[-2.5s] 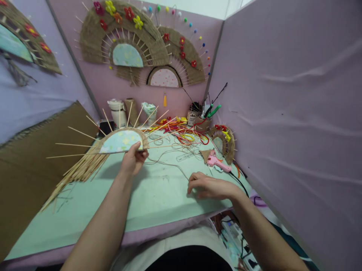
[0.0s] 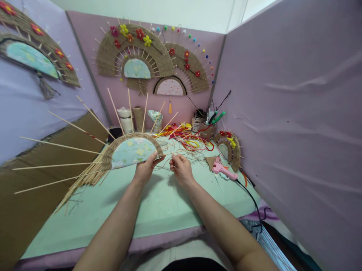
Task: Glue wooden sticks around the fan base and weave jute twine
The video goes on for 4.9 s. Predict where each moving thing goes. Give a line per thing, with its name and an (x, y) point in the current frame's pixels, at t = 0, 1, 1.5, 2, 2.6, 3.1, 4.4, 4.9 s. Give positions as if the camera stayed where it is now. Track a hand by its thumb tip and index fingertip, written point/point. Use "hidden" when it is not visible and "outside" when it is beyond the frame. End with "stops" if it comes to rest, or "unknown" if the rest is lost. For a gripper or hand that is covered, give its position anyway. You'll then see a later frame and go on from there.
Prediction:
semicircular fan base with wooden sticks: (133, 151) (133, 149) (133, 151) (140, 154) stops
length of jute twine: (167, 166) (168, 165) (172, 171) (172, 172) (172, 171) (171, 170) (172, 167) (175, 163)
left hand: (158, 152)/(154, 145) (156, 150)/(154, 148) (157, 151)/(155, 147) (164, 156)/(163, 154) stops
right hand: (172, 154)/(174, 159) (173, 156)/(174, 156) (179, 158)/(178, 164) (177, 159)/(175, 163) (178, 158)/(177, 161) (178, 158)/(178, 161) (178, 162)/(185, 158) (179, 161)/(187, 156)

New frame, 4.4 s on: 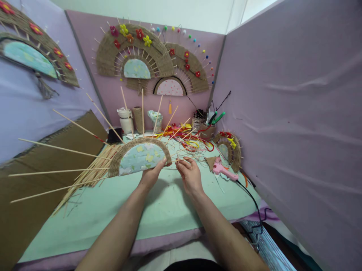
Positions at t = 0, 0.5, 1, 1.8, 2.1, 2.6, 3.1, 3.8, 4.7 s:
left hand: (165, 159)/(164, 155) (165, 159)/(163, 154) (165, 159)/(164, 155) (167, 159)/(166, 156) (167, 160)/(167, 157) (168, 160)/(167, 156) (159, 153)/(157, 152) (159, 154)/(157, 150) (162, 156)/(160, 153)
right hand: (178, 163)/(185, 158) (180, 162)/(187, 156) (179, 162)/(188, 156) (180, 162)/(189, 155) (180, 161)/(190, 154) (181, 162)/(188, 156) (181, 151)/(177, 158) (173, 155)/(174, 157) (175, 156)/(178, 159)

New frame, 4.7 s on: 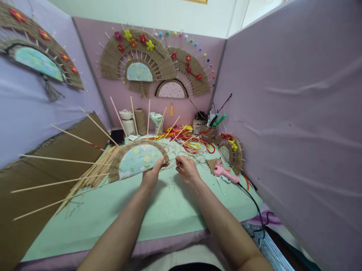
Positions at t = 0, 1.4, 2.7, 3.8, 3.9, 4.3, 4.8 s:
right hand: (176, 157)/(179, 161) (176, 158)/(180, 154) (175, 161)/(177, 159) (169, 164)/(169, 163) (169, 164)/(169, 164) (167, 166)/(169, 161) (174, 160)/(174, 162)

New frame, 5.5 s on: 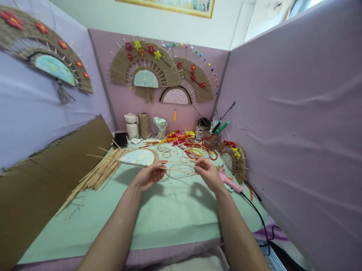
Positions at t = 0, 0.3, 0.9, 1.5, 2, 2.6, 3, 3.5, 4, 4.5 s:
semicircular fan base with wooden sticks: (138, 157) (139, 157) (144, 158) (147, 159) (131, 158) (122, 165) (126, 169) stops
length of jute twine: (180, 172) (179, 182) (178, 185) (177, 187) (175, 186) (167, 185) stops
left hand: (162, 165)/(166, 161) (163, 169)/(166, 165) (165, 172)/(169, 169) (171, 174)/(174, 171) (163, 163)/(164, 157) (159, 158)/(157, 152) (162, 161)/(161, 154) stops
right hand: (194, 167)/(196, 164) (204, 159)/(206, 158) unknown

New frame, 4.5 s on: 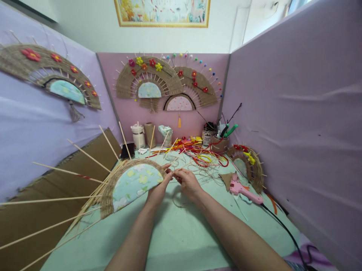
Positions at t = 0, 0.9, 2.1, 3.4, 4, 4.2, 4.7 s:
semicircular fan base with wooden sticks: (136, 183) (136, 179) (137, 176) (141, 169) (137, 168) (137, 169) (143, 168)
left hand: (171, 172)/(169, 164) (171, 173)/(170, 165) (172, 174)/(171, 166) (164, 168)/(165, 164) (158, 167)/(161, 164) (159, 167)/(161, 163) (163, 170)/(167, 164)
right hand: (176, 173)/(176, 176) (176, 173)/(178, 178) (177, 174)/(178, 178) (183, 162)/(182, 162) (178, 171)/(179, 170) (180, 169)/(180, 168) (218, 187)/(216, 181)

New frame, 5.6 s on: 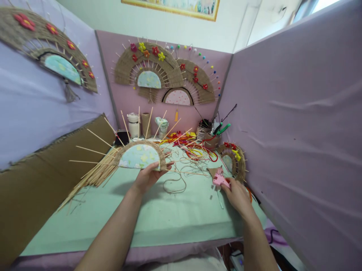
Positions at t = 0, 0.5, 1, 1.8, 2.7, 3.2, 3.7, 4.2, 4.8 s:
pink hot glue gun: (221, 180) (220, 178) (219, 180) (233, 166) (192, 179) stops
right hand: (223, 183)/(225, 179) (224, 179)/(225, 178) (219, 184)/(222, 179) (232, 175)/(225, 171) (195, 186)/(185, 187) (195, 187)/(186, 187) (196, 186)/(187, 188) (196, 186)/(188, 189) (197, 186)/(189, 191)

